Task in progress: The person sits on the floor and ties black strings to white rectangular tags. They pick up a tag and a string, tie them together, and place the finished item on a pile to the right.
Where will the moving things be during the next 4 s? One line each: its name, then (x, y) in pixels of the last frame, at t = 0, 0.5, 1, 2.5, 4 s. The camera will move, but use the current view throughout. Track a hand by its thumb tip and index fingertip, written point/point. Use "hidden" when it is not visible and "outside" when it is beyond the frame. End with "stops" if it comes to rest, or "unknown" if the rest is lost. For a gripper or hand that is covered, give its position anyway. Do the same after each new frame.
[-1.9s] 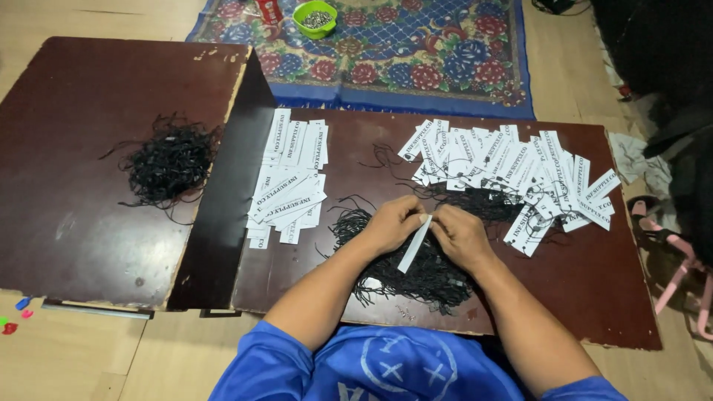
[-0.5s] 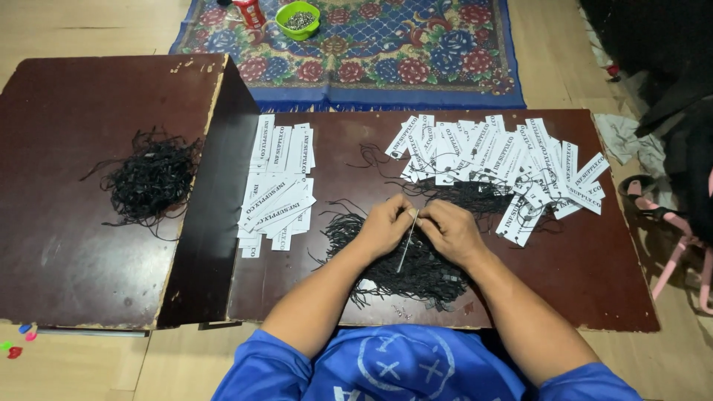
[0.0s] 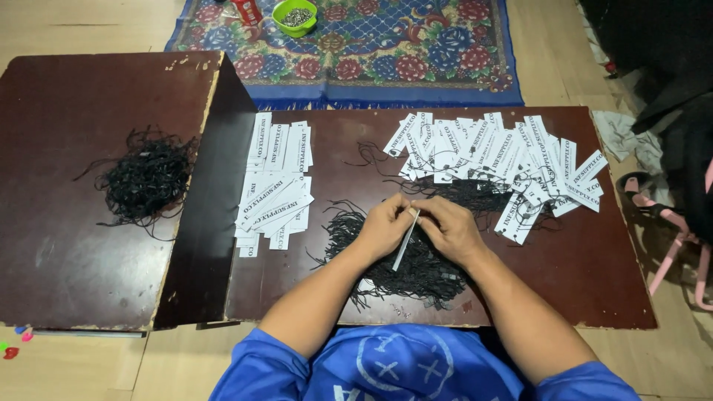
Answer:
white printed rectangular tag: (405, 241) (399, 239) (393, 236) (435, 168) hidden
left hand: (411, 211)/(410, 216) (409, 208)/(408, 213) (395, 194)/(396, 200) (387, 190)/(387, 197) (405, 217)/(399, 214)
right hand: (417, 216)/(412, 208) (415, 219)/(417, 215) (416, 220)/(422, 221) (451, 190)/(454, 189) (476, 179)/(479, 170)

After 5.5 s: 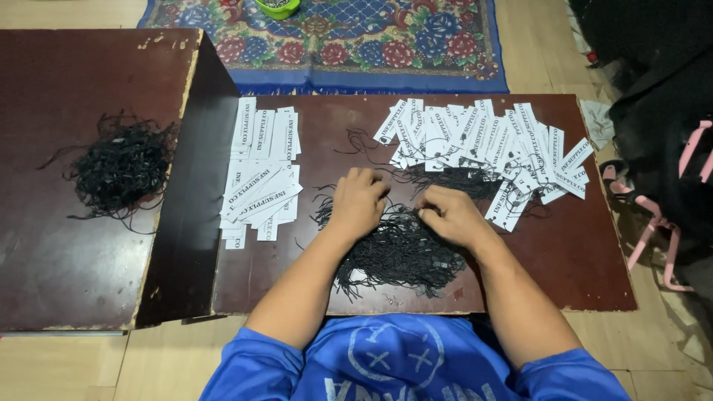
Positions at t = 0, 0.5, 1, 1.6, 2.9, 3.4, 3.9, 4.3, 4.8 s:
black string: hidden (403, 203) (407, 187) (406, 197) (402, 184) (403, 184) (410, 184) (399, 198) (406, 203)
left hand: (383, 199)/(386, 192) (401, 200)/(392, 202) (389, 189)/(381, 192) (402, 192)/(393, 195) (374, 175)/(378, 176) (372, 179)/(381, 173) (390, 190)/(392, 187) (393, 196)/(397, 187) (405, 203)/(412, 189)
right hand: (420, 211)/(419, 209) (403, 213)/(402, 193) (425, 192)/(421, 191) (411, 206)/(412, 192) (425, 195)/(422, 206) (429, 193)/(425, 201) (430, 189)/(433, 181) (402, 209)/(405, 200) (401, 207)/(406, 212)

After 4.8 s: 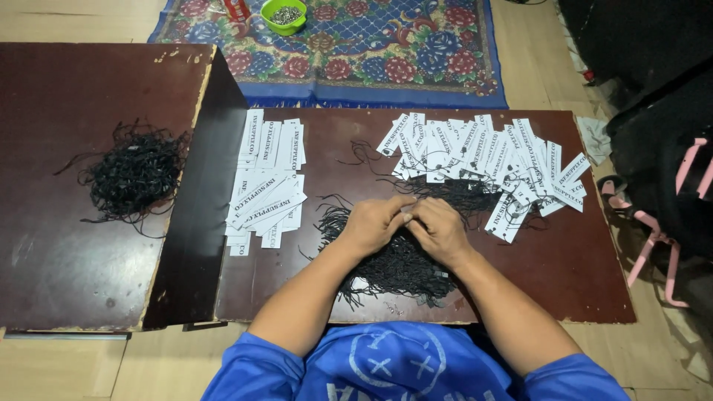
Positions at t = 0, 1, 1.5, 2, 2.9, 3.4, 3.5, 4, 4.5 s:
white printed rectangular tag: hidden hidden hidden hidden (265, 194) (354, 191) (368, 195) (396, 219) (393, 227)
left hand: (407, 213)/(414, 199) (405, 214)/(400, 218) (402, 216)/(399, 217) (277, 180)/(262, 174) (271, 153)/(271, 157) (352, 176)/(350, 163) (368, 184)/(370, 165) (401, 208)/(411, 193) (402, 203)/(412, 203)
right hand: (403, 216)/(408, 222) (406, 219)/(408, 219) (405, 216)/(406, 219) (407, 215)/(408, 220) (407, 216)/(409, 220) (407, 215)/(408, 220) (407, 213)/(409, 218) (413, 206)/(413, 213) (413, 209)/(415, 214)

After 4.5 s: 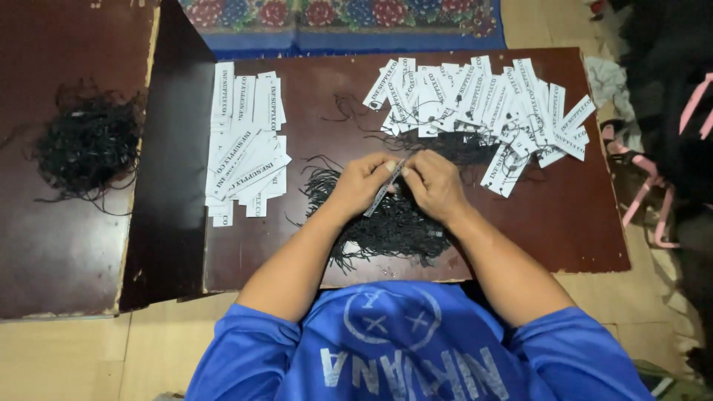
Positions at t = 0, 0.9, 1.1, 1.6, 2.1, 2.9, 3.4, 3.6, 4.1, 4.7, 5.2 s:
white printed rectangular tag: (384, 188) (385, 197) (384, 197) (384, 198) (383, 199) (387, 202) (388, 202) (388, 202) (390, 201) (386, 202) (391, 172)
left hand: (392, 162)/(403, 161) (395, 170)/(396, 170) (395, 171)/(393, 172) (394, 170)/(393, 172) (393, 169)/(394, 171) (393, 172)/(392, 176) (392, 171)/(392, 175) (393, 171)/(393, 174) (392, 172)/(392, 175) (393, 172)/(394, 176) (383, 159)/(384, 166)

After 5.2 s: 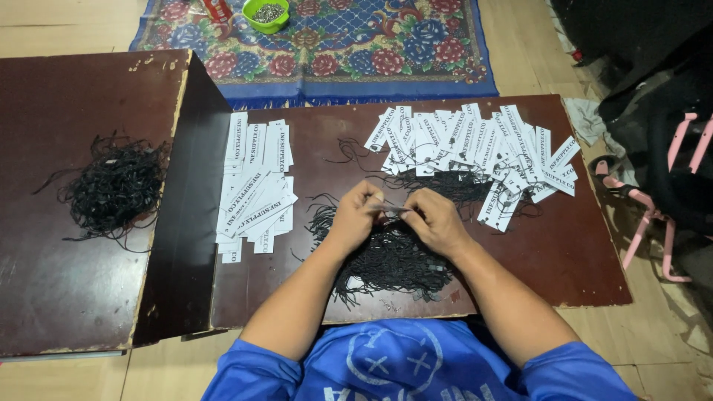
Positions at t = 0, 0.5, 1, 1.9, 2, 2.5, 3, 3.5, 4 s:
white printed rectangular tag: (391, 209) (401, 188) (407, 181) (401, 188) (400, 188) (414, 169) (442, 155) (491, 131) hidden
black string: (389, 205) (380, 198) (398, 206) (403, 216) (404, 217) (401, 200) (406, 188) (489, 179) hidden
left hand: (383, 198)/(385, 204) (350, 177)/(350, 180) (387, 202)/(382, 196) (401, 217)/(400, 191) (403, 220)/(403, 207) (381, 199)/(384, 203) (374, 193)/(376, 197) stops
right hand: (405, 211)/(407, 212) (408, 205)/(414, 209) (413, 198)/(416, 203) (409, 202)/(408, 207) (408, 202)/(408, 207) (420, 193)/(418, 196) (442, 177)/(438, 180) (509, 161)/(512, 152) (470, 169)/(467, 171)

